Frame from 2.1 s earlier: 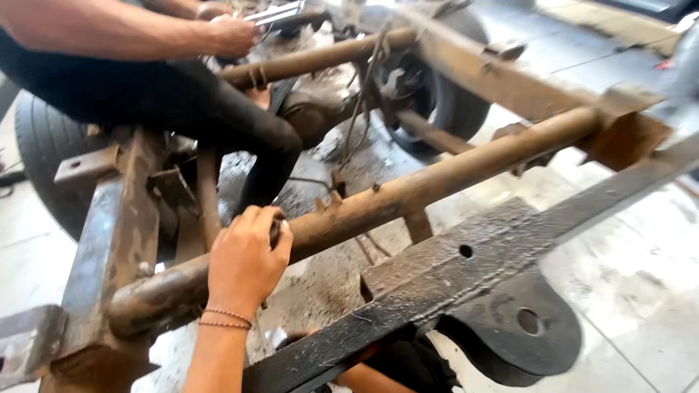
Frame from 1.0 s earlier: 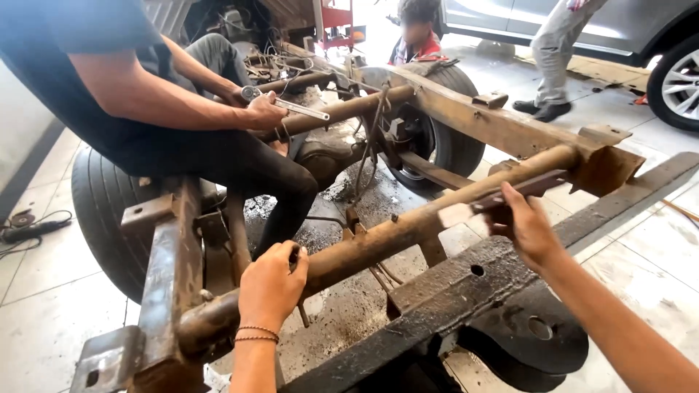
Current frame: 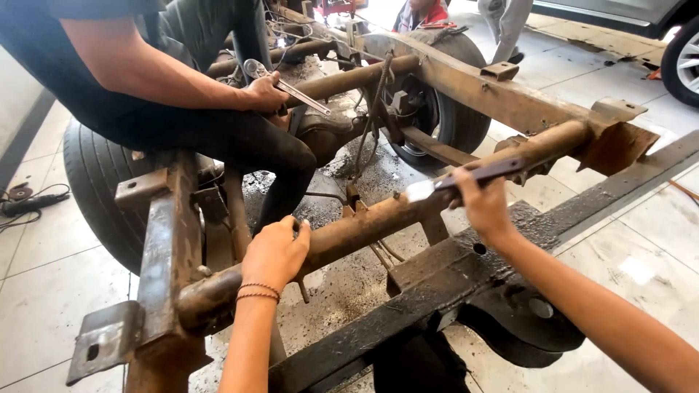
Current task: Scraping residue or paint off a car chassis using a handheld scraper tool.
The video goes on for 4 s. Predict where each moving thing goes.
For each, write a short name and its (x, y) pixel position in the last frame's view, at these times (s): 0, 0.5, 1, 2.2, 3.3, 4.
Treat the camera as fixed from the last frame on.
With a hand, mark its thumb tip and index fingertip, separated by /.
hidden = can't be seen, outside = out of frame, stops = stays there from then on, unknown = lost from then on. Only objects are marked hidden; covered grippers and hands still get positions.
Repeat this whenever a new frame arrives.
dark-handled scraper: (464, 178) (444, 191) (439, 198) (371, 206) (371, 174) (546, 162)
left hand: (306, 223)/(294, 234) (294, 231)/(285, 243) (279, 237)/(270, 253) stops
right hand: (456, 173)/(450, 178) (442, 179)/(436, 189) (431, 183)/(418, 187) (359, 196)/(356, 210) (353, 179)/(360, 197) (551, 154)/(532, 166)

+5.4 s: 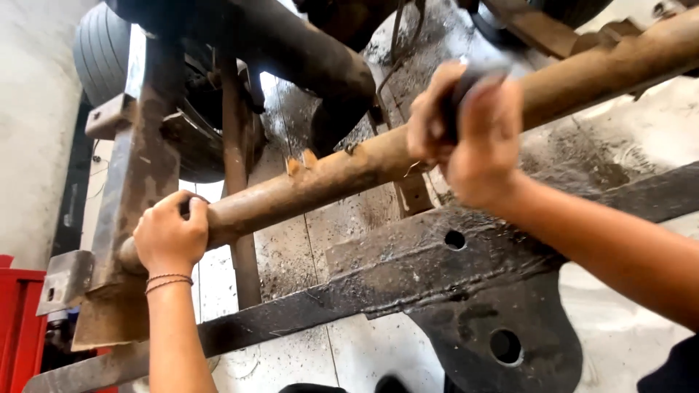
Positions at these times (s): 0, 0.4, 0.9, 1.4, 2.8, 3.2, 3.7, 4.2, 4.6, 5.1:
dark-handled scraper: (459, 104) (422, 120) (411, 131) (439, 118) (501, 108) (444, 91) (388, 100) (411, 94) (371, 131) (409, 98)
right hand: (470, 104)/(428, 131) (430, 113)/(397, 136) (434, 111)/(406, 132) (430, 107)/(425, 127) (460, 99)/(455, 121) (424, 73)/(424, 78) (372, 56)/(378, 90) (415, 47)/(413, 67) (369, 85)/(372, 108) (356, 93)/(367, 127)

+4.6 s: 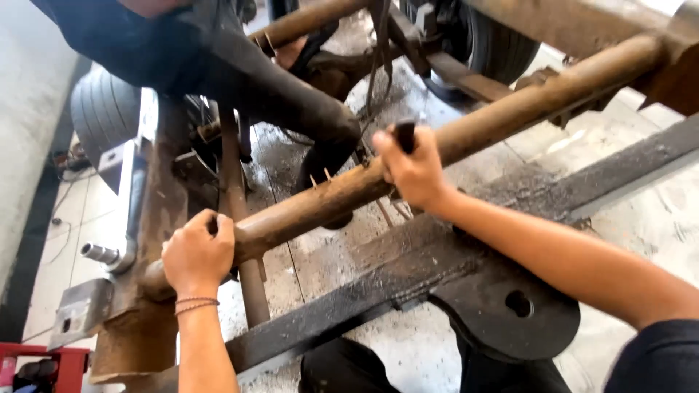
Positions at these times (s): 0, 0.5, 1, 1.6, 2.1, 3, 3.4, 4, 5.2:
dark-handled scraper: (400, 147) (432, 119) (449, 143) (481, 129) (462, 164) (471, 172) (470, 151) (456, 158) (444, 141)
right hand: (399, 114)/(400, 131) (394, 118)/(401, 142) (417, 133)/(427, 157) (503, 124)/(474, 145) (492, 154)/(450, 169) (487, 168)/(453, 168) (501, 147)/(459, 162) (462, 175)/(443, 181) (454, 141)/(444, 157)

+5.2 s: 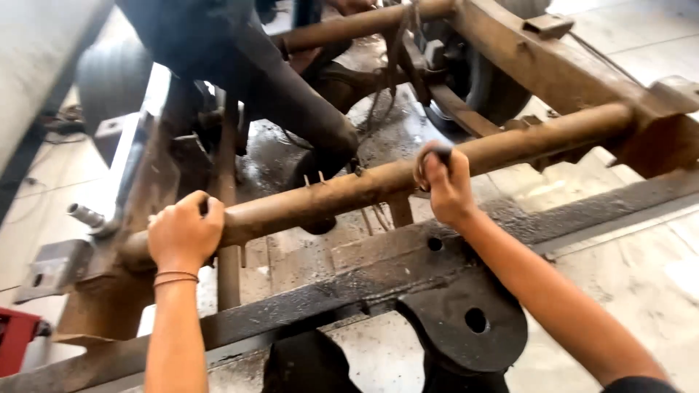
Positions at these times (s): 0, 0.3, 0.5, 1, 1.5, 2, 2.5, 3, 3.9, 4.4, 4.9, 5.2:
dark-handled scraper: (435, 162) (489, 176) (529, 163) (493, 195) (480, 199) (461, 209) (458, 206) (466, 204) (532, 195) (693, 184) outside (688, 91)
left hand: (216, 202)/(210, 206) (216, 203)/(210, 205) (214, 203)/(209, 205) (212, 208)/(208, 211) (212, 208)/(205, 211) (211, 205)/(205, 211) (213, 204)/(207, 212) (228, 201)/(224, 198) (388, 268)/(391, 237) (382, 283)/(394, 246) (319, 267)/(323, 252) (377, 265)/(363, 236)
right hand: (443, 162)/(432, 176) (516, 148)/(509, 163) (561, 176)/(554, 167) (519, 211)/(517, 191) (500, 213)/(488, 190) (488, 224)/(470, 194) (487, 222)/(473, 197) (484, 219)/(484, 199) (572, 204)/(548, 208) outside outside outside

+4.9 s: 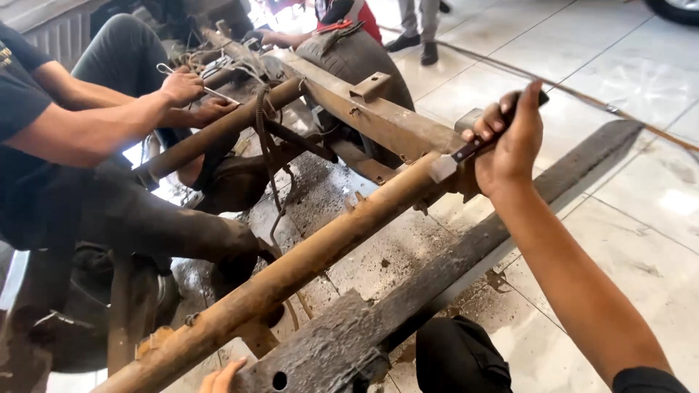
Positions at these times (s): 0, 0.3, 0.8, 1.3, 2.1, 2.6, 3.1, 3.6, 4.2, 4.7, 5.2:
dark-handled scraper: (489, 135) (466, 140) (472, 138) (452, 150) (423, 144) (427, 147) (415, 153) (421, 158) (408, 166) (373, 174) (327, 192)
left hand: (238, 390)/(238, 371) outside/(243, 364) (265, 384)/(250, 361) (269, 390)/(251, 367) (268, 387)/(251, 356) (265, 385)/(249, 354) (264, 389)/(250, 355) (262, 387)/(248, 355) (260, 387)/(244, 357) (257, 392)/(242, 362) (253, 388)/(238, 361)
right hand: (540, 87)/(511, 114) (508, 84)/(483, 116) (501, 89)/(479, 118) (479, 109)/(461, 137) (438, 106)/(428, 129) (433, 112)/(431, 122) (421, 117)/(419, 124) (431, 114)/(427, 126) (412, 127)/(408, 136) (376, 140)/(374, 156) (330, 144)/(332, 152)

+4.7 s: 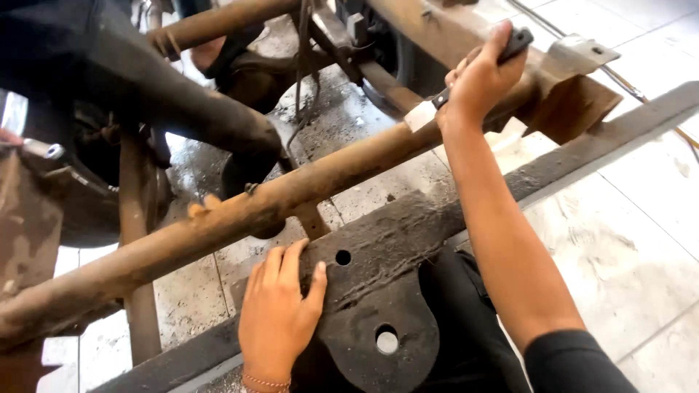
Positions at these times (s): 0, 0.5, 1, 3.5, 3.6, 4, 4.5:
dark-handled scraper: (467, 80) (408, 93) (426, 103) (417, 156) (414, 158) (446, 153) (454, 163)
right hand: (487, 38)/(475, 59) (433, 34)/(428, 46) (449, 49)/(442, 58) (418, 155)/(403, 161) (415, 157)/(402, 159) (450, 145)/(434, 152) (459, 150)/(444, 160)

